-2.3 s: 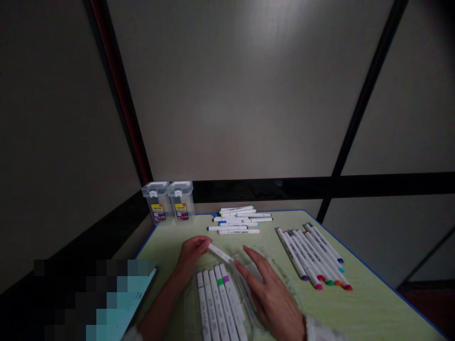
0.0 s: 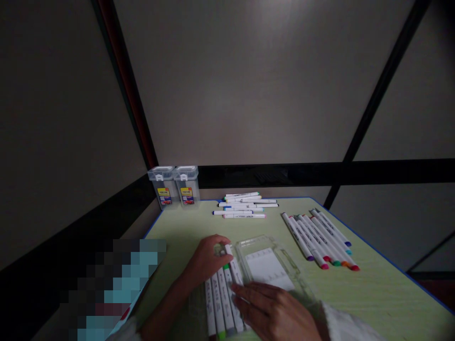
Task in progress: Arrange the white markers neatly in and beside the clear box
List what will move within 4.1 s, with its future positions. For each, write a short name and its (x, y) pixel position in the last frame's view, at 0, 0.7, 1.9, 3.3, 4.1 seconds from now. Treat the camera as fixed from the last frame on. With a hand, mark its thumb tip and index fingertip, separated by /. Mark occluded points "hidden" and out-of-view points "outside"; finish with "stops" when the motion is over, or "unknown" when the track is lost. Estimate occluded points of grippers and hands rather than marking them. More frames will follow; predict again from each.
white marker with mint green ends: (238, 278) (241, 283) (243, 283) stops
left hand: (228, 256)/(231, 245) (230, 262)/(236, 251) (229, 257)/(236, 255) (233, 268)/(239, 260) (233, 267)/(240, 259)
right hand: (242, 312)/(234, 304) (247, 329)/(236, 301) (256, 309)/(240, 296) (257, 322)/(248, 315) (255, 319)/(248, 315)

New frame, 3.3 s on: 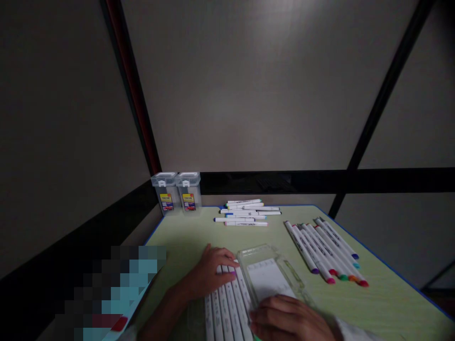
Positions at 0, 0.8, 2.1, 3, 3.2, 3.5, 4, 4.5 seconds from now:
left hand: (234, 279)/(241, 271) (235, 278)/(242, 269) (223, 265)/(240, 267) (221, 248)/(230, 253) (226, 236)/(234, 235) (236, 233)/(241, 218) (235, 236)/(239, 223) (230, 233)/(237, 232)
right hand: outside/(250, 333) (257, 338)/(250, 332) (257, 339)/(262, 338) (255, 335)/(262, 339) outside/(261, 337) (251, 322)/(264, 334) (253, 326)/(267, 338) (252, 324)/(268, 340)

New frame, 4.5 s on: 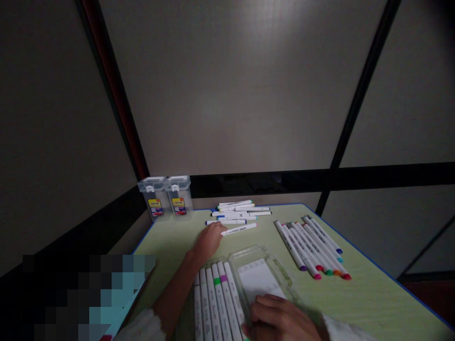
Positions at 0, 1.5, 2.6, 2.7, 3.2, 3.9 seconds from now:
white marker with pink ends: (237, 229) (229, 246) (233, 271) (231, 273) (226, 278) (221, 274)
left hand: (222, 236)/(229, 235) (208, 238)/(201, 241) (215, 242)/(210, 247) (215, 241)/(209, 247) (211, 241)/(206, 246) (209, 235)/(205, 244)
right hand: (243, 329)/outside (263, 300)/(244, 289) (268, 309)/(240, 290) (262, 315)/(240, 299) outside/(239, 328) (242, 332)/(232, 320)

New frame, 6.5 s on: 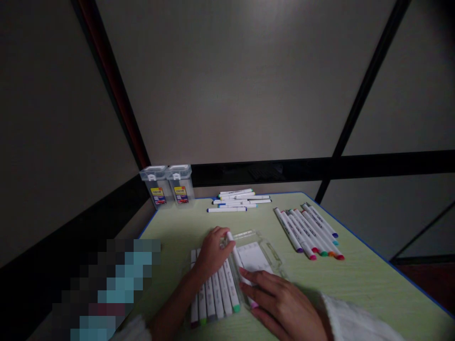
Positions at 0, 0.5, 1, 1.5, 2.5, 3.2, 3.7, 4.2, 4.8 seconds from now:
white marker with pink ends: (241, 268) (241, 269) (240, 272) (242, 274) (240, 270) (241, 259) (261, 237) (271, 238) (283, 237)
right hand: (254, 308)/(238, 290) (253, 310)/(237, 291) (253, 314)/(240, 294) (251, 320)/(238, 297) (249, 314)/(237, 294) (254, 304)/(239, 290) (265, 263)/(253, 254) (271, 253)/(261, 248) (281, 247)/(275, 252)

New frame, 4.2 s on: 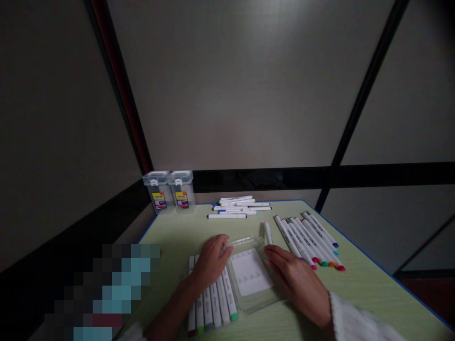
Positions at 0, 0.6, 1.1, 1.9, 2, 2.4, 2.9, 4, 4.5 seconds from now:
white marker with pink ends: (271, 246) (283, 246) (283, 245) (283, 240) stops
left hand: (229, 247)/(230, 240) (229, 248)/(230, 242) (229, 248)/(231, 242) (229, 247)/(231, 241) (229, 247)/(231, 241) (230, 247)/(231, 242) (216, 223)/(218, 216) (210, 225)/(212, 223) (212, 226)/(213, 224)
right hand: (271, 261)/(261, 256) (281, 256)/(276, 261) (276, 257)/(281, 268) (326, 296)/(315, 284) (322, 290)/(310, 279) (287, 235)/(277, 232) (266, 250)/(257, 249) (265, 246)/(260, 242) (264, 250)/(260, 244)

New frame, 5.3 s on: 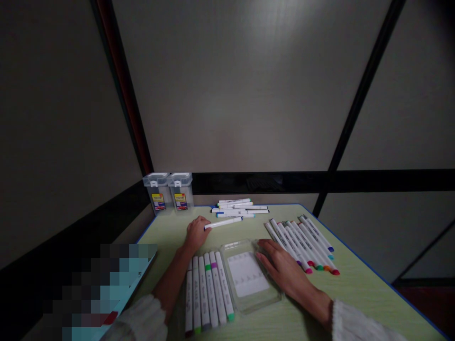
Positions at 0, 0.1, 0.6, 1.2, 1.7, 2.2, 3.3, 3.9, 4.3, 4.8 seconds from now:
white marker with dark blue ends: (223, 224) (223, 223) (223, 223) (226, 219) (226, 219) (223, 228) (225, 234) (230, 240) (232, 244) (231, 248)
left hand: (209, 229)/(211, 224) (209, 229)/(211, 225) (209, 229)/(211, 226) (216, 220)/(218, 218) (217, 216)/(217, 215) (209, 227)/(209, 228) (209, 226)/(208, 237) (212, 227)/(209, 241) (214, 229)/(211, 244) (216, 231)/(213, 239)
right hand: (260, 254)/(256, 246) (260, 254)/(256, 246) (260, 254)/(255, 246) (260, 254)/(255, 246) (260, 254)/(255, 245) (260, 257)/(254, 243) (261, 258)/(253, 246) (261, 256)/(255, 242) (260, 259)/(252, 250) (257, 268)/(250, 261)

